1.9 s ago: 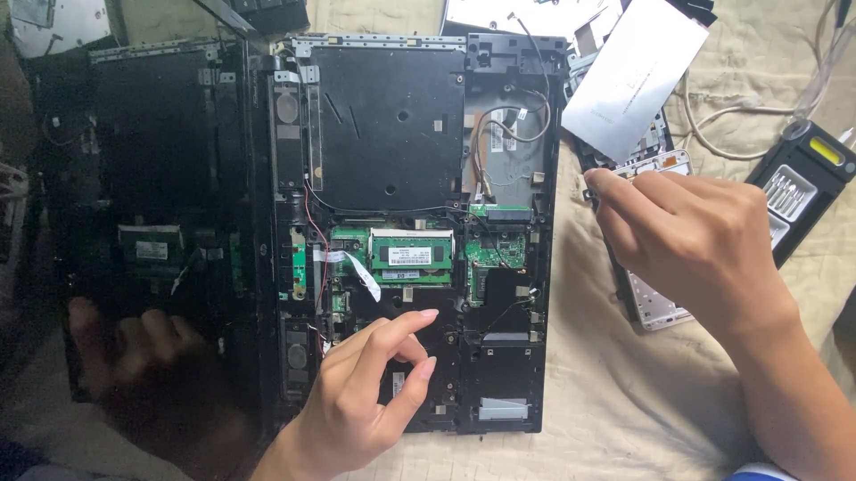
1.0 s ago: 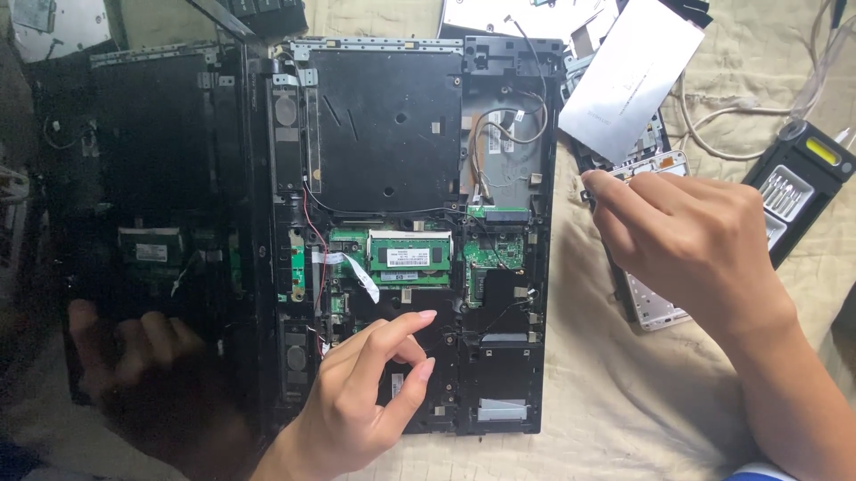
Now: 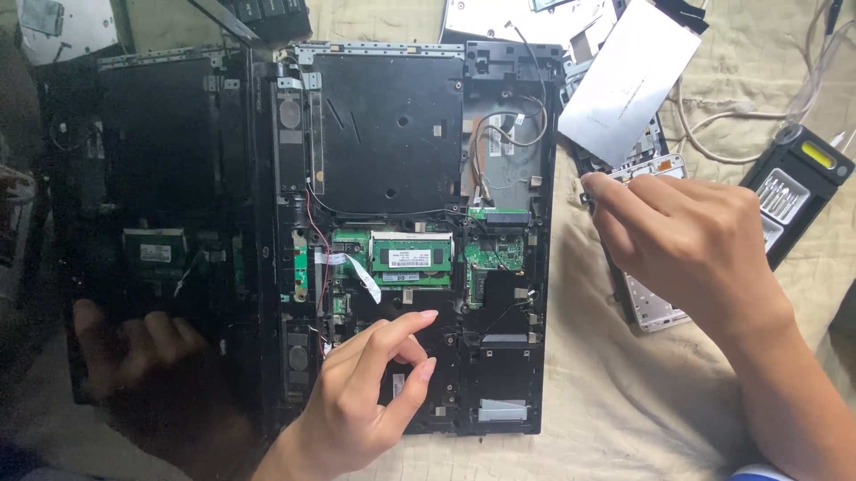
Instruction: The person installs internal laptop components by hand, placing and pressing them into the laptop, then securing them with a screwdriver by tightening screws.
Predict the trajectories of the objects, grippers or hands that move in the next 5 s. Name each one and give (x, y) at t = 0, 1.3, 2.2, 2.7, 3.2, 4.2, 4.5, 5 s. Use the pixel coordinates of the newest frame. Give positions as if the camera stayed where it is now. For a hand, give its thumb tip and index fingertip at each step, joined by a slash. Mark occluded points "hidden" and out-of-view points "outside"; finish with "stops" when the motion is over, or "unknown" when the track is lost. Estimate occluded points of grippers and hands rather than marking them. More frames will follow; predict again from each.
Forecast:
silver Samsung phone frame: (659, 242) (659, 242) (659, 242) (659, 242) (659, 242) (659, 242) (658, 240) (729, 197)
slim silver screwdriver: hidden hidden (650, 201) (759, 151) (698, 158) (730, 142) (706, 153) (598, 123)
left hand: (426, 366)/(427, 315) (428, 365)/(430, 316) (430, 365)/(432, 320) (425, 360)/(430, 316) (402, 328)/(407, 289) (409, 329)/(388, 262) stops
right hand: (616, 183)/(600, 185) (611, 187)/(599, 180) (643, 187)/(629, 184) (723, 147)/(720, 81) (663, 177)/(711, 186) (686, 166)/(710, 167) (640, 199)/(698, 167) (801, 117)/(794, 105)

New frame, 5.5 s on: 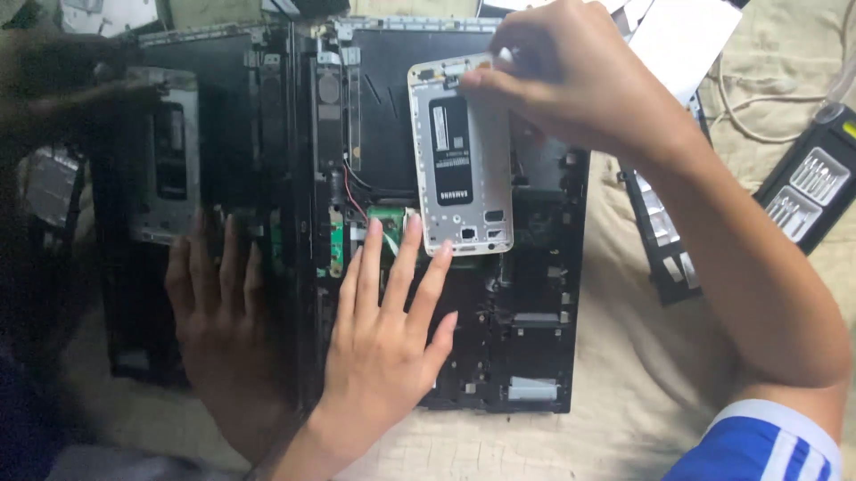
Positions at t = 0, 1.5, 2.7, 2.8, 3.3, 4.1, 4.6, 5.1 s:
silver Samsung phone frame: (463, 155) (460, 173) stops
left hand: (453, 318)/(449, 242) (496, 310)/(501, 231) stops
right hand: (468, 83)/(499, 84) (481, 132)/(520, 132) (491, 139)/(500, 132) (489, 143)/(497, 134) (488, 138)/(511, 137) (493, 164)/(448, 115) (473, 182)/(424, 95) (486, 144)/(460, 106)

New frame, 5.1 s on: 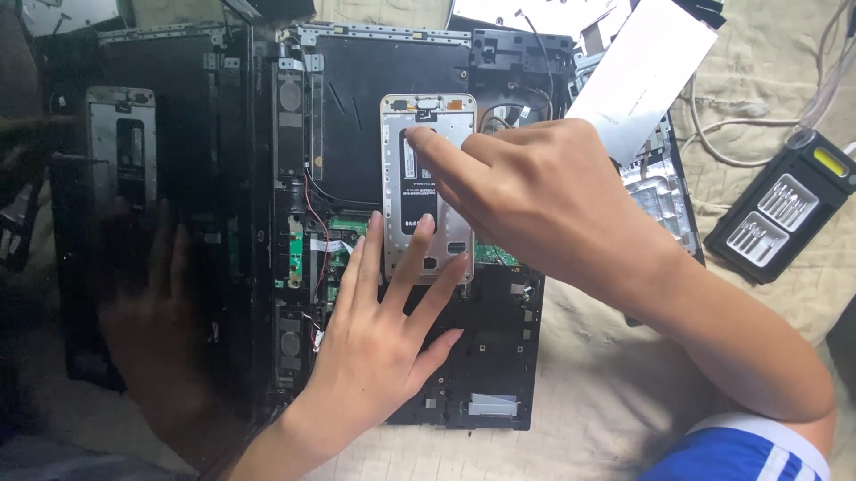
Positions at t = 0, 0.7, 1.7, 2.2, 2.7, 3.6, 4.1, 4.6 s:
right hand: (450, 164)/(422, 126) (438, 171)/(421, 109) (454, 166)/(439, 137) (447, 186)/(397, 122) (458, 182)/(399, 99) (463, 177)/(418, 127) (465, 177)/(415, 124) (461, 176)/(420, 133)

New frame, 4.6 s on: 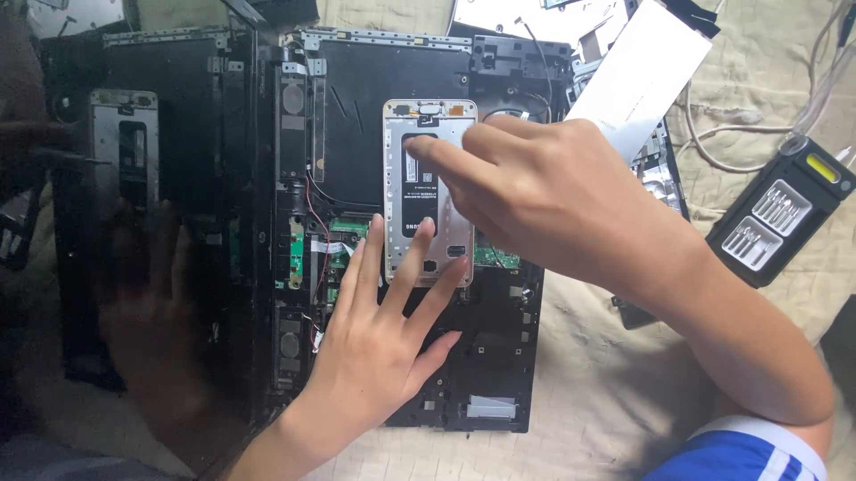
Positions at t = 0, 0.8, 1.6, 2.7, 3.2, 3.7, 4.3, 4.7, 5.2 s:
slim silver screwdriver: hidden hidden hidden hidden hidden hidden (315, 90) (396, 122) (521, 171)
right hand: (462, 177)/(422, 134) (458, 170)/(429, 134) (450, 170)/(444, 141) (474, 176)/(484, 153) (492, 196)/(482, 170) (488, 169)/(476, 144) (348, 79)/(322, 65) (345, 37)/(291, 28) (472, 188)/(490, 187)

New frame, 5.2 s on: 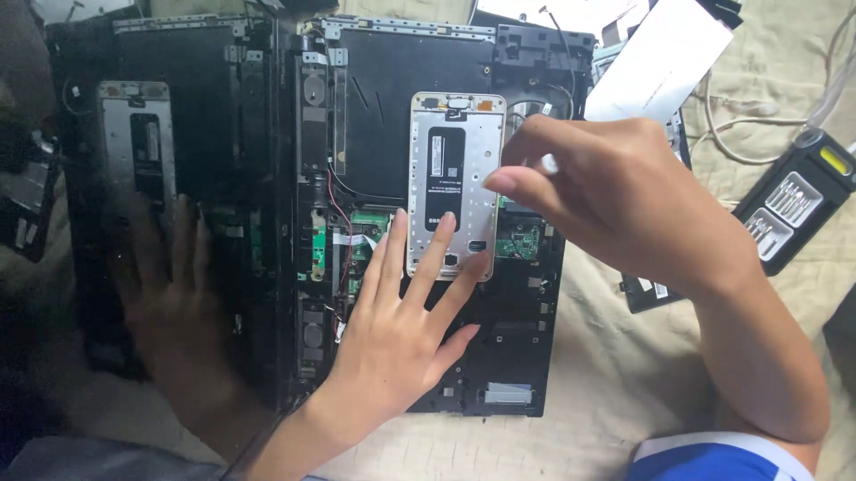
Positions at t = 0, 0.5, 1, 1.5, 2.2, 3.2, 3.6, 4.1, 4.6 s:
right hand: (498, 182)/(515, 180) (517, 172)/(515, 143) (506, 171)/(508, 136) (504, 151)/(516, 145) (509, 179)/(484, 144) (520, 186)/(456, 110) (503, 161)/(464, 129) (501, 177)/(434, 129) (515, 191)/(423, 133)

